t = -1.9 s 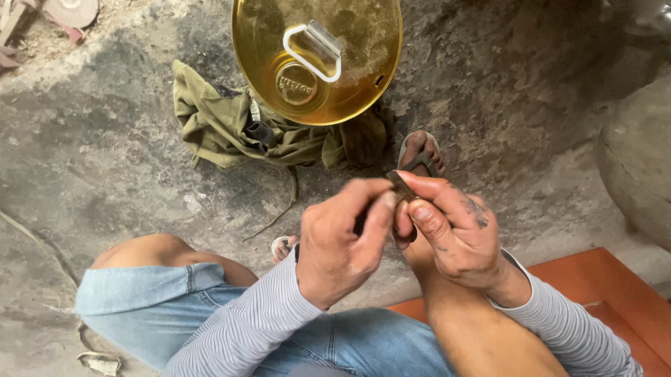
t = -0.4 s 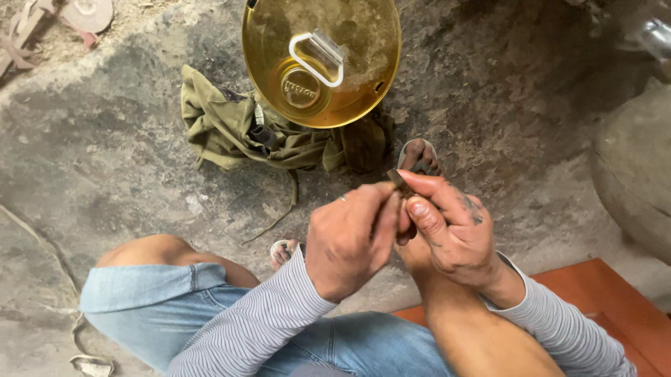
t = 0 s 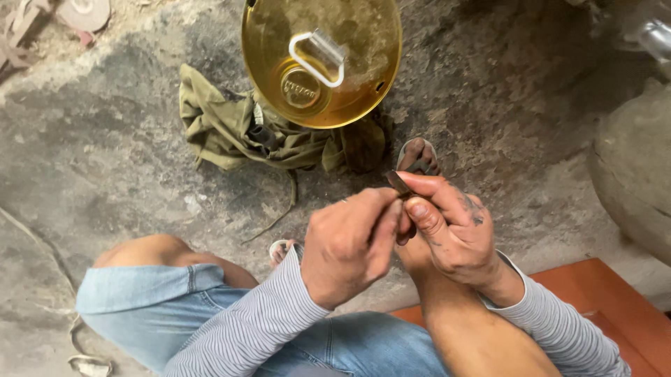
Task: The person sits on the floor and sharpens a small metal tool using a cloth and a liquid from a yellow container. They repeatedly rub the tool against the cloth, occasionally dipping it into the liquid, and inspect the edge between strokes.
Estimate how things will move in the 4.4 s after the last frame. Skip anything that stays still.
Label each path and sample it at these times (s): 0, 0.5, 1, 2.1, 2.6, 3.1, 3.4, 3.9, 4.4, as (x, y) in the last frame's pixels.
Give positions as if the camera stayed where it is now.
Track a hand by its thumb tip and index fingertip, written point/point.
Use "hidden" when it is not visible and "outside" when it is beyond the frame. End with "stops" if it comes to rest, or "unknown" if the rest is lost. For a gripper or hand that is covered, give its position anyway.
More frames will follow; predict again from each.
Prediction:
olive green cloth: (273, 134) (273, 134) (273, 134) (252, 147) (252, 158) (336, 156) (233, 112) (261, 164) (261, 164)
left hand: (396, 207)/(396, 197) (388, 205)/(388, 193) (394, 214)/(394, 202) (353, 143)/(342, 134) (369, 149)/(356, 130) (360, 117)/(344, 102) (358, 123)/(343, 90) (358, 175)/(347, 163) (346, 192)/(349, 173)
right hand: (413, 208)/(400, 181) (415, 212)/(402, 180) (410, 212)/(399, 181) (385, 141)/(385, 130) (367, 153)/(365, 141) (339, 170)/(342, 177) (373, 144)/(371, 134) (404, 138)/(405, 138) (165, 61)/(140, 26)

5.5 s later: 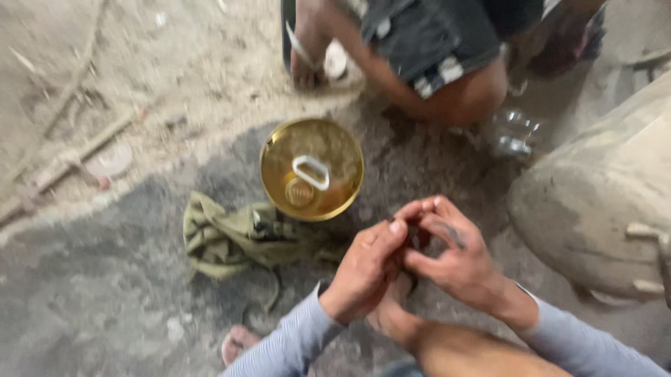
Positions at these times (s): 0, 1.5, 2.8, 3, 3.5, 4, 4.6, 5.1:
cut clear plastic bottle with yellow cap: (514, 132) (509, 121) (352, 240) (349, 240) (351, 236) (347, 255) (345, 227) (400, 198)
left hand: (399, 231)/(426, 217) (399, 253)/(411, 221) (352, 258)/(354, 249) (353, 246)/(351, 243) (352, 240)/(345, 240) (363, 251)/(362, 249) (384, 240)/(379, 243) (334, 218)/(342, 205)
right hand: (405, 256)/(408, 235) (497, 128)/(501, 126) (391, 281)/(375, 266) (388, 277)/(370, 264) (385, 266)/(374, 256) (400, 275)/(386, 263) (413, 261)/(399, 251) (436, 225)/(435, 223)

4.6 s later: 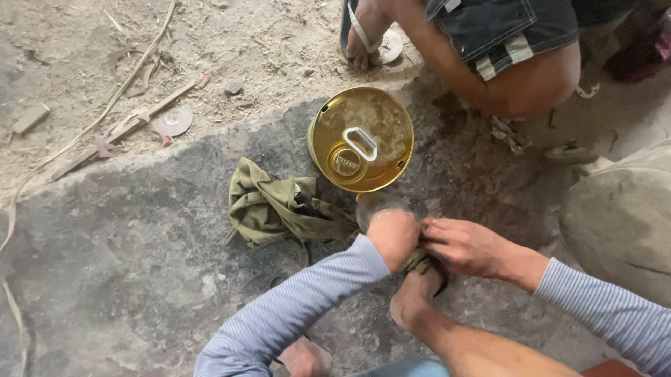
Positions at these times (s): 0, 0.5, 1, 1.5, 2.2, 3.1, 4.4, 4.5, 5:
small dark flat metal strip: hidden hidden hidden hidden hidden hidden (439, 230) (454, 232) (404, 209)
cut clear plastic bottle with yellow cap: (380, 210) (446, 182) (466, 170) (489, 174) (487, 163) stops
olive green cloth: (285, 209) (285, 209) (285, 209) (291, 227) (287, 219) (280, 221) (268, 215) stops
left hand: (410, 236)/(403, 239) (386, 183)/(398, 170) (362, 169)/(367, 154) (407, 259)/(419, 240) (407, 254)/(415, 243) (396, 255)/(403, 242) (420, 230)/(427, 220) (405, 220)/(412, 208) (383, 208)/(383, 202)
right hand: (439, 257)/(426, 246) (473, 216)/(474, 213) (481, 192)/(484, 187) (510, 192)/(514, 190) (501, 181)/(505, 180) (497, 180)/(499, 178) (453, 236)/(444, 231) (461, 234)/(451, 228) (413, 217)/(408, 211)

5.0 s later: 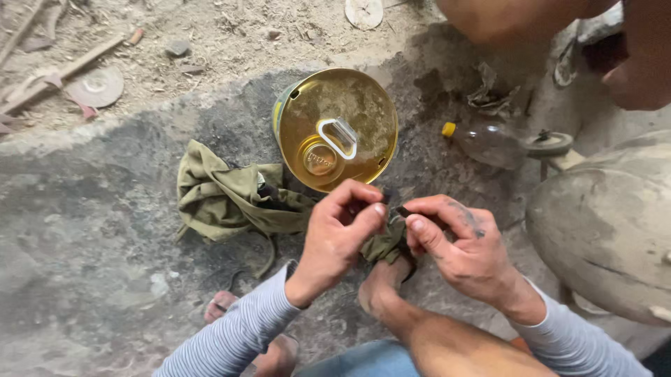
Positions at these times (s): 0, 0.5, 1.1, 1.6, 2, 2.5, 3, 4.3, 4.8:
small dark flat metal strip: (404, 212) (404, 207) (401, 202) (401, 205) (394, 199) (393, 199) (410, 209) (426, 204) (432, 209)
left hand: (381, 209)/(380, 199) (393, 215)/(396, 197) (391, 210)/(392, 202) (389, 212)/(387, 205) (387, 207)/(389, 198) (382, 210)/(380, 203) (378, 217)/(383, 203) (406, 204)/(413, 197) (414, 214)/(434, 200)
right hand: (414, 224)/(408, 213) (413, 216)/(412, 213) (413, 212)/(405, 212) (413, 214)/(406, 212) (406, 208)/(400, 206) (402, 208)/(395, 210) (419, 220)/(413, 221) (443, 205)/(442, 199) (454, 206)/(462, 204)

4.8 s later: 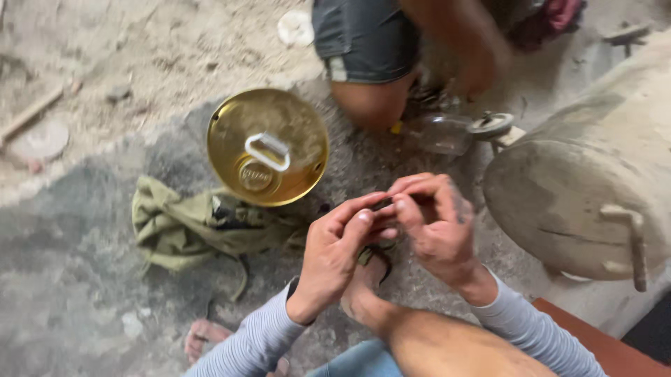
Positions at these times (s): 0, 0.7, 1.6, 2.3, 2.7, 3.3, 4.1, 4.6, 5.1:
small dark flat metal strip: (382, 204) (374, 208) (360, 209) (359, 215) (358, 204) (357, 207) stops
left hand: (366, 213)/(384, 195) (353, 219)/(373, 202) (346, 214)/(363, 198) (347, 215)/(364, 202) (343, 214)/(360, 200) (342, 218)/(361, 203) stops
right hand: (399, 198)/(406, 194) (389, 206)/(402, 208) (369, 203)/(378, 202) (369, 204)/(380, 206) (365, 203)/(377, 204) (366, 205)/(373, 204) (359, 211)/(364, 207) stops

